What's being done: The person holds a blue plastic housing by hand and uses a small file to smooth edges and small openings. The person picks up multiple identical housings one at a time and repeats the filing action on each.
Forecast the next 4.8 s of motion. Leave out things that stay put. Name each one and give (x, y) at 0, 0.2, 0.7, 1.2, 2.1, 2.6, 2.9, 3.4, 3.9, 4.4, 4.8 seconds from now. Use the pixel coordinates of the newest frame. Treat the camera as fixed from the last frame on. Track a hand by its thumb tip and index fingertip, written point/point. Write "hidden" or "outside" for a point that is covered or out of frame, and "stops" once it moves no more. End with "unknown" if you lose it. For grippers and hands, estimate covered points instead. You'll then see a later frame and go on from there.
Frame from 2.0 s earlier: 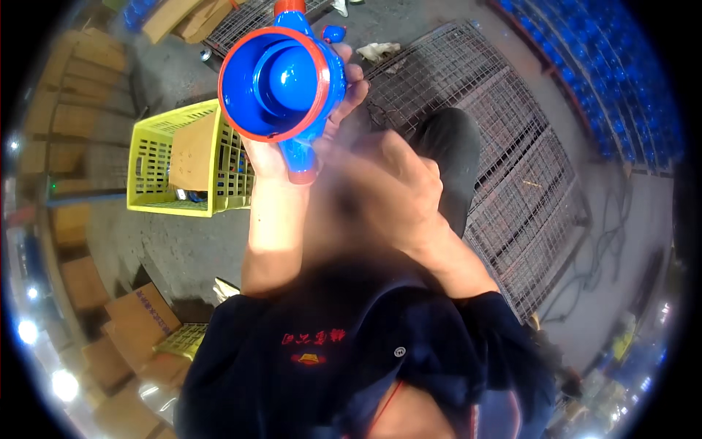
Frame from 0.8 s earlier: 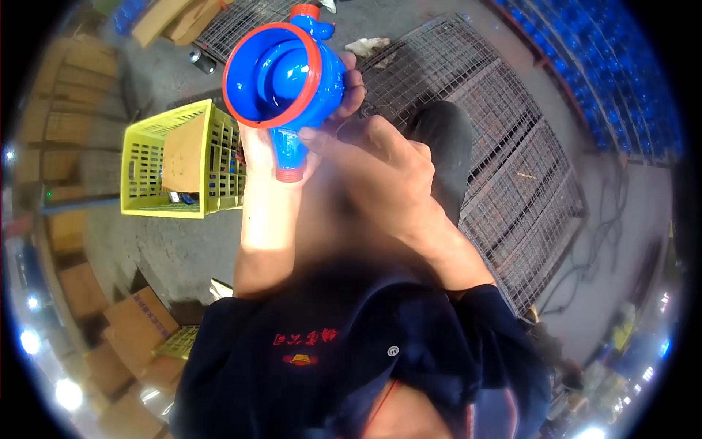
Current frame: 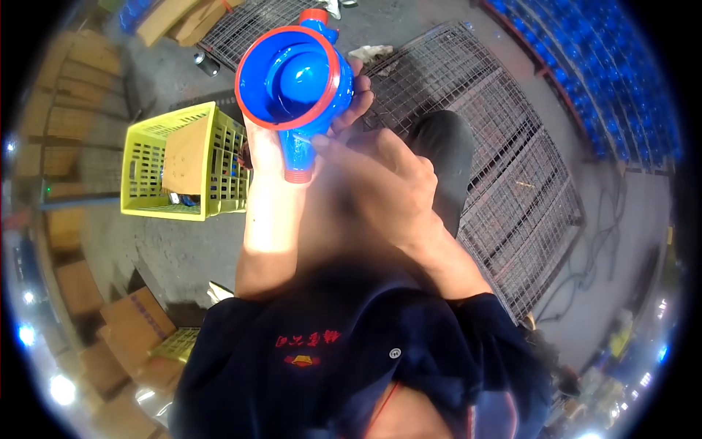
blue housing with red rims: (297, 86) (301, 85) (294, 88) (303, 90) (287, 88) (284, 85) (289, 86) (287, 90) (285, 86) (252, 83) (245, 101)
small metal file: (308, 138) (310, 133) (306, 139) (315, 144) (302, 139) (300, 146) (301, 135) (299, 151) (299, 144) (453, 123) (404, 102)
left hand: (257, 67)/(332, 50) (263, 69)/(335, 50) (258, 73)/(331, 51) (272, 75)/(341, 57) (250, 74)/(320, 50) (248, 75)/(315, 51) (248, 76)/(320, 52) (252, 75)/(323, 52) (241, 72)/(315, 51) (210, 69)/(287, 25) (181, 96)/(268, 28)
right hand: (353, 169)/(322, 144) (354, 171)/(323, 144) (353, 170)/(322, 142) (361, 169)/(329, 146) (346, 173)/(314, 149) (347, 168)/(311, 142) (352, 171)/(315, 147) (348, 168)/(314, 146) (347, 167)/(312, 147) (447, 152)/(451, 111) (260, 208)/(357, 56)

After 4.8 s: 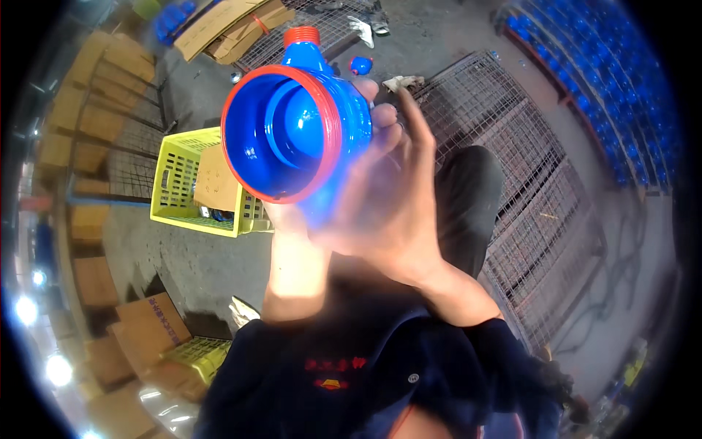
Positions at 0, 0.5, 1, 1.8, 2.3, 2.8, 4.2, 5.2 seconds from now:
blue housing with red rims: (298, 130) (300, 126) (388, 79) (455, 132) (450, 128) stops
blue housing with red rims: hidden hidden (295, 100) (303, 138) (302, 117) (273, 108) (402, 137) (261, 147)
small metal file: (445, 143) (396, 123) (431, 81) hidden hidden (491, 107) (388, 65) (315, 177)
left hand: (245, 119)/(328, 66) (257, 115)/(329, 78) (341, 53)/(380, 51) (288, 133)/(307, 150) (301, 115)/(294, 115) (283, 122)/(250, 106) (332, 153)/(393, 140) (214, 143)/(267, 101)
right hand: (312, 232)/(406, 98) (368, 160)/(376, 121) (407, 68)/(408, 53) (473, 139)/(477, 136) (486, 199)/(476, 203) (475, 141)/(479, 118) (412, 104)/(409, 83) (354, 199)/(329, 174)

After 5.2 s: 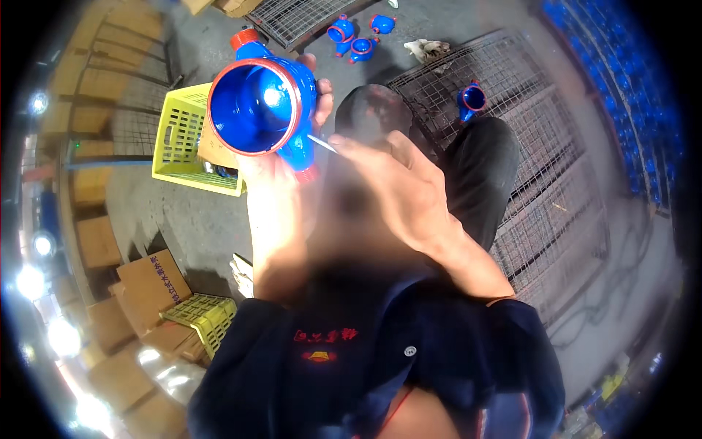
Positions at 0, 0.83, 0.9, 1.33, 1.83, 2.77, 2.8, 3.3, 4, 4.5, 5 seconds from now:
blue housing with red rims: (264, 106) (282, 102) (287, 102) (306, 98) (320, 99) (315, 98) (319, 99) (322, 101) stops
small metal file: (325, 145) (318, 149) (318, 146) (331, 142) (342, 147) (340, 151) (339, 145) (341, 148) (352, 156) (353, 158) (351, 163)
left hand: (208, 104)/(273, 55) (220, 95)/(292, 47) (222, 95)/(296, 47) (252, 83)/(323, 50) (268, 71)/(346, 54) (276, 74)/(343, 53) (276, 74)/(344, 53) (277, 73)/(352, 53) (283, 74)/(359, 55) (283, 77)/(361, 60) (285, 77)/(359, 61)
right hand: (368, 171)/(342, 143) (361, 184)/(328, 160) (364, 178)/(330, 153) (375, 170)/(346, 150) (388, 158)/(368, 149) (385, 171)/(356, 155) (386, 169)/(356, 153) (392, 170)/(365, 151) (399, 175)/(373, 156) (397, 178)/(371, 159) (396, 183)/(371, 163)

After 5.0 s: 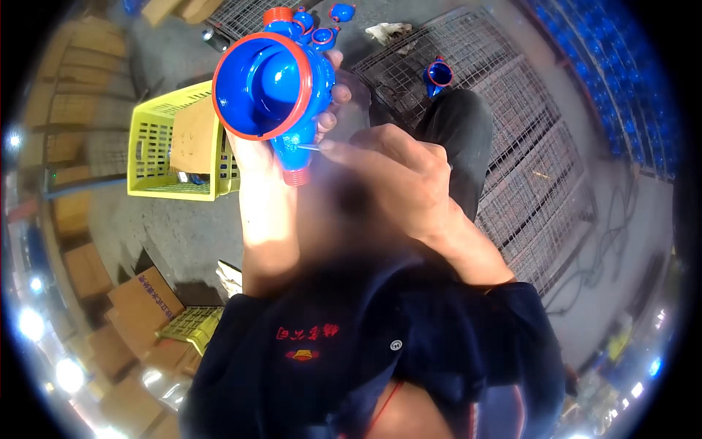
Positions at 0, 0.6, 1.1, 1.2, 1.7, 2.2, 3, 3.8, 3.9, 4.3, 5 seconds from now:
blue housing with red rims: (275, 91) (274, 92) (270, 91) (271, 92) (278, 94) (279, 89) (205, 98) (241, 86) (253, 74) (510, 61) (477, 98)
blue housing with red rims: (322, 38) (322, 38) (322, 38) (322, 38) (322, 38) (322, 38) (322, 38) (322, 38) (322, 38) (322, 38) (310, 53)
small metal file: (311, 147) (301, 143) (296, 148) (293, 138) (298, 137) (301, 133) (458, 72) (435, 54) (472, 45) (488, 84) (494, 102)
left hand: (235, 70)/(310, 43) (224, 73)/(304, 44) (211, 73)/(298, 40) (215, 71)/(298, 39) (238, 70)/(309, 43) (242, 67)/(313, 41) (76, 135)/outside (175, 81)/(246, 31) (188, 62)/(263, 18) (460, 1)/outside (314, 56)/(302, 62)
right hand: (362, 161)/(330, 143) (355, 158)/(322, 143) (346, 159)/(314, 142) (348, 159)/(313, 144) (344, 152)/(316, 139) (351, 151)/(321, 138) (426, 93)/(432, 47) (396, 60)/(367, 51) (442, 40)/(391, 36) (527, 71)/(520, 58) (480, 102)/(482, 108)

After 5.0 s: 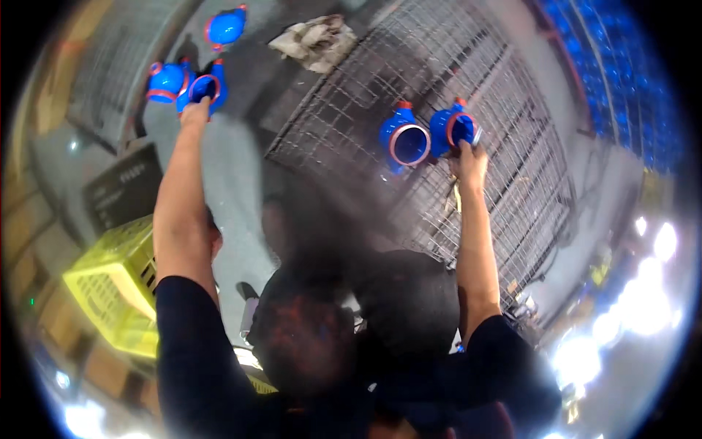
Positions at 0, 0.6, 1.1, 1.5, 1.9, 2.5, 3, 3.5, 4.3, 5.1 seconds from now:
blue housing with red rims: (204, 92) (169, 219) outside outside outside outside outside outside outside outside
small metal file: (477, 136) (481, 302) outside hidden hidden outside outside outside hidden hidden
left hand: (210, 97)/(200, 106) (152, 266)/(168, 240) outside outside outside/(277, 427) outside outside outside outside outside/(260, 438)
right hand: (459, 140)/(459, 141) (447, 265)/(442, 243) outside outside outside outside outside (361, 427)/(348, 427) outside outside

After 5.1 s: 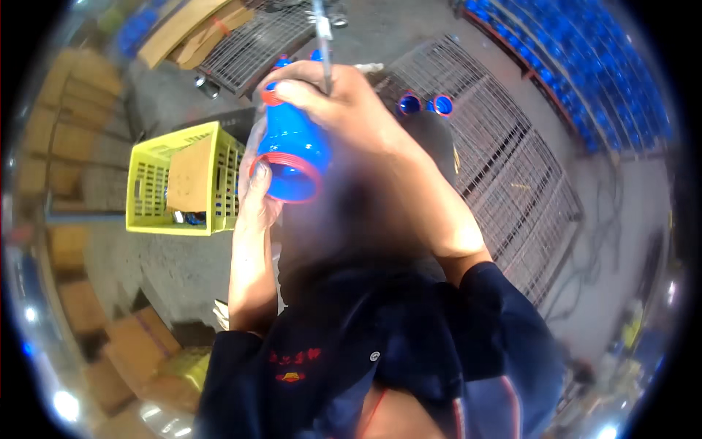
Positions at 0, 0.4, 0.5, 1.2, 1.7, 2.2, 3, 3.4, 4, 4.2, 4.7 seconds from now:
blue housing with red rims: (292, 149) (343, 148) (354, 146) (415, 119) (393, 60) (411, 94) (358, 103) (339, 98) (386, 107) (421, 123) (355, 116)
small metal file: (324, 46) (479, 118) hidden hidden hidden hidden hidden (474, 232) (474, 232) hidden hidden
long dark metal tool: hidden hidden hidden hidden hidden hidden hidden hidden (599, 316) (637, 245) (527, 151)
left hand: (240, 162)/(275, 118) (308, 137)/(343, 124) (326, 133)/(348, 125) (407, 92)/(412, 82) (372, 27)/(388, 25) (379, 74)/(395, 64) (336, 92)/(336, 76) (331, 83)/(329, 74) (381, 88)/(382, 83) (406, 103)/(414, 99) (333, 117)/(330, 88)
right hand: (280, 90)/(270, 93) (471, 137)/(468, 132) (479, 197)/(477, 196) (509, 263)/(512, 262) (569, 390)/(572, 388) (569, 336)/(566, 338) (576, 338)/(575, 339) (569, 347)/(571, 346) (614, 309)/(615, 306) (640, 276)/(642, 276) (486, 183)/(474, 169)

